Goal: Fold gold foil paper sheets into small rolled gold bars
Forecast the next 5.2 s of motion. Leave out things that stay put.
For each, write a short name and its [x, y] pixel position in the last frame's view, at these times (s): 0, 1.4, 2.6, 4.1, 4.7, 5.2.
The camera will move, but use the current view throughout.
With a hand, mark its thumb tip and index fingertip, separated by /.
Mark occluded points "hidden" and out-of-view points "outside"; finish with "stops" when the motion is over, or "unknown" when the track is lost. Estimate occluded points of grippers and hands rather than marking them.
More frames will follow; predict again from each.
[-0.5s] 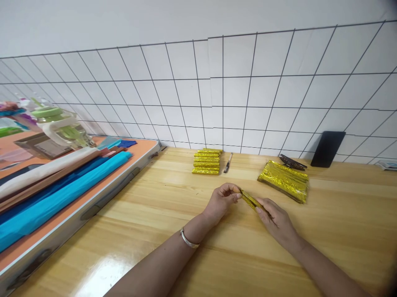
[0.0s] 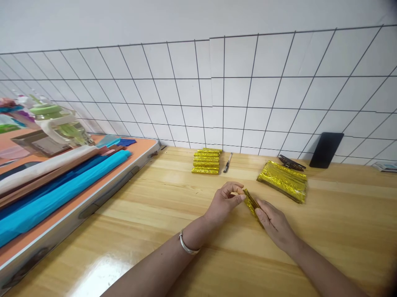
left hand: [244, 196]/[243, 197] [246, 197]/[244, 194] [245, 196]/[243, 196] [247, 203]/[247, 193] [251, 210]/[249, 203] [251, 216]/[252, 204]

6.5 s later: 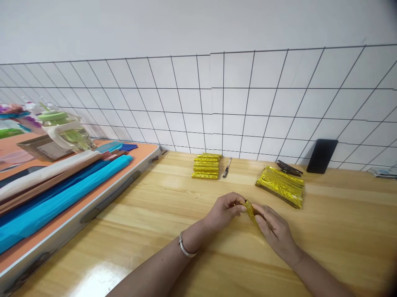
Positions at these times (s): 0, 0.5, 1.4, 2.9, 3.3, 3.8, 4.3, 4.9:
gold foil paper sheet: [252, 215] [255, 237] [244, 243] [252, 223] [254, 219] [251, 216] [249, 216] [246, 214]
right hand: [259, 219]/[252, 207] [257, 220]/[251, 207] [250, 223]/[248, 216] [253, 216]/[252, 216] [257, 215]/[257, 216] [259, 216]/[256, 215] [258, 219]/[254, 216] [257, 222]/[250, 216]

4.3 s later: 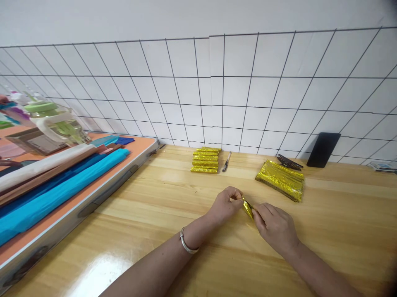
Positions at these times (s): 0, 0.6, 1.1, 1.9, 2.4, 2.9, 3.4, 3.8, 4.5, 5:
gold foil paper sheet: [249, 210] [246, 208] [247, 204] [244, 204] [243, 208] [243, 202] [250, 193] [250, 191] [255, 189] [254, 187]
left hand: [242, 201]/[241, 203] [240, 201]/[238, 202] [246, 202]/[241, 198] [244, 199]/[241, 200] [244, 199]/[241, 202] [240, 192]/[238, 197] [232, 183]/[232, 188] [232, 184]/[232, 189] [236, 187]/[237, 190] [236, 187]/[236, 191]
right hand: [258, 213]/[254, 210] [257, 216]/[250, 210] [257, 215]/[251, 209] [258, 218]/[248, 213] [255, 222]/[246, 217] [255, 214]/[247, 204] [262, 203]/[267, 196] [265, 201]/[269, 197] [270, 195]/[275, 191] [272, 195]/[275, 191]

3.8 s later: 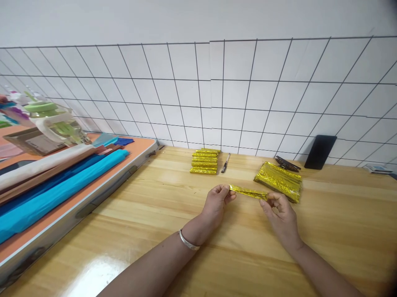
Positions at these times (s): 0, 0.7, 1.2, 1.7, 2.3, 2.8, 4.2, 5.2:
gold foil paper sheet: [249, 192] [253, 190] [252, 188] [251, 190] [252, 191] [251, 191] [254, 191] [254, 201]
left hand: [231, 185]/[231, 190] [234, 188]/[236, 191] [235, 188]/[235, 192] [235, 189]/[234, 192] [237, 189]/[234, 195] [235, 189]/[233, 193] [241, 197]/[239, 193] [250, 208]/[245, 204]
right hand: [263, 202]/[268, 198] [269, 196]/[273, 192] [270, 196]/[273, 192] [272, 199]/[270, 196] [274, 196]/[272, 197] [270, 199]/[270, 197] [271, 195]/[271, 196] [264, 202]/[263, 198]

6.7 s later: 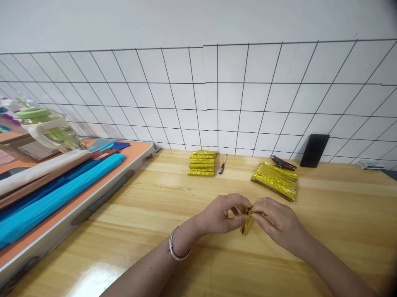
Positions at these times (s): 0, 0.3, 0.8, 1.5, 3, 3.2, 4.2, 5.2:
left hand: [246, 218]/[250, 210] [244, 217]/[249, 211] [244, 212]/[248, 208] [238, 209]/[249, 206] [241, 206]/[244, 207] [241, 205]/[245, 206] [244, 207]/[251, 205] [245, 209]/[251, 210]
right hand: [257, 214]/[253, 216] [257, 215]/[252, 215] [257, 212]/[252, 212] [258, 212]/[252, 211] [259, 211]/[252, 210] stops

